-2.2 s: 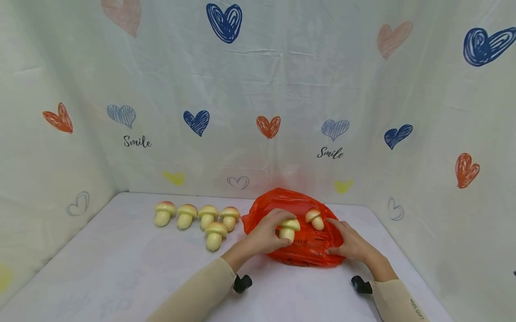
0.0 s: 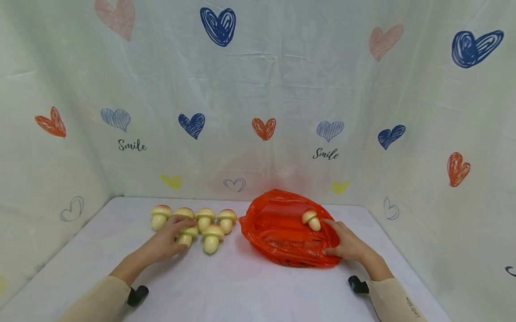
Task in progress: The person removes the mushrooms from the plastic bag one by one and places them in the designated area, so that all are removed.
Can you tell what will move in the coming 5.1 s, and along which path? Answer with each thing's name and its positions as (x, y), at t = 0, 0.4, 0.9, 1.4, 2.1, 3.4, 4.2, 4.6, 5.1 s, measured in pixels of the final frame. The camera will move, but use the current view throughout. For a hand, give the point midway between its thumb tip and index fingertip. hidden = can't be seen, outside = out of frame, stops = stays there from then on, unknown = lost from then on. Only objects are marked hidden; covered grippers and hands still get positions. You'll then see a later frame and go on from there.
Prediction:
left hand: (186, 237) (187, 237) (188, 238) (187, 232) (229, 229) (301, 228) (308, 223) (311, 221) (312, 223)

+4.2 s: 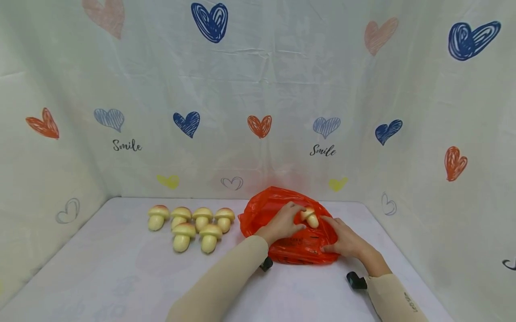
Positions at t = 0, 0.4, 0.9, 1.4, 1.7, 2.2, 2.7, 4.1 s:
toy mushroom: (310, 217) (310, 218) (311, 218) (311, 218) (311, 218) (311, 220) (312, 222) (311, 229)

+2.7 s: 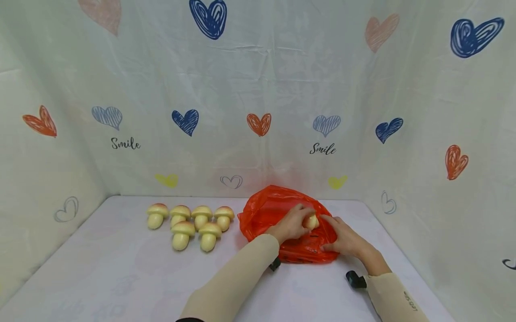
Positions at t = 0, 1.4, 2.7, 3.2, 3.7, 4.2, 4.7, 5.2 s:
toy mushroom: (311, 221) (311, 228) (310, 229) (312, 230) (309, 227) (302, 231) (270, 232) (234, 235)
left hand: (313, 224) (309, 225) (314, 231) (317, 232) (314, 229) (307, 232) (273, 235) (234, 239)

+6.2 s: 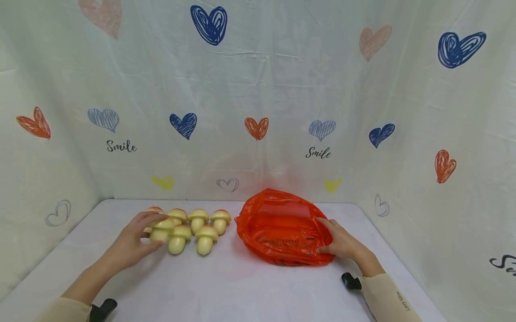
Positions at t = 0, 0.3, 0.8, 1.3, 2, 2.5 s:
toy mushroom: (161, 231) (154, 232) (153, 235) stops

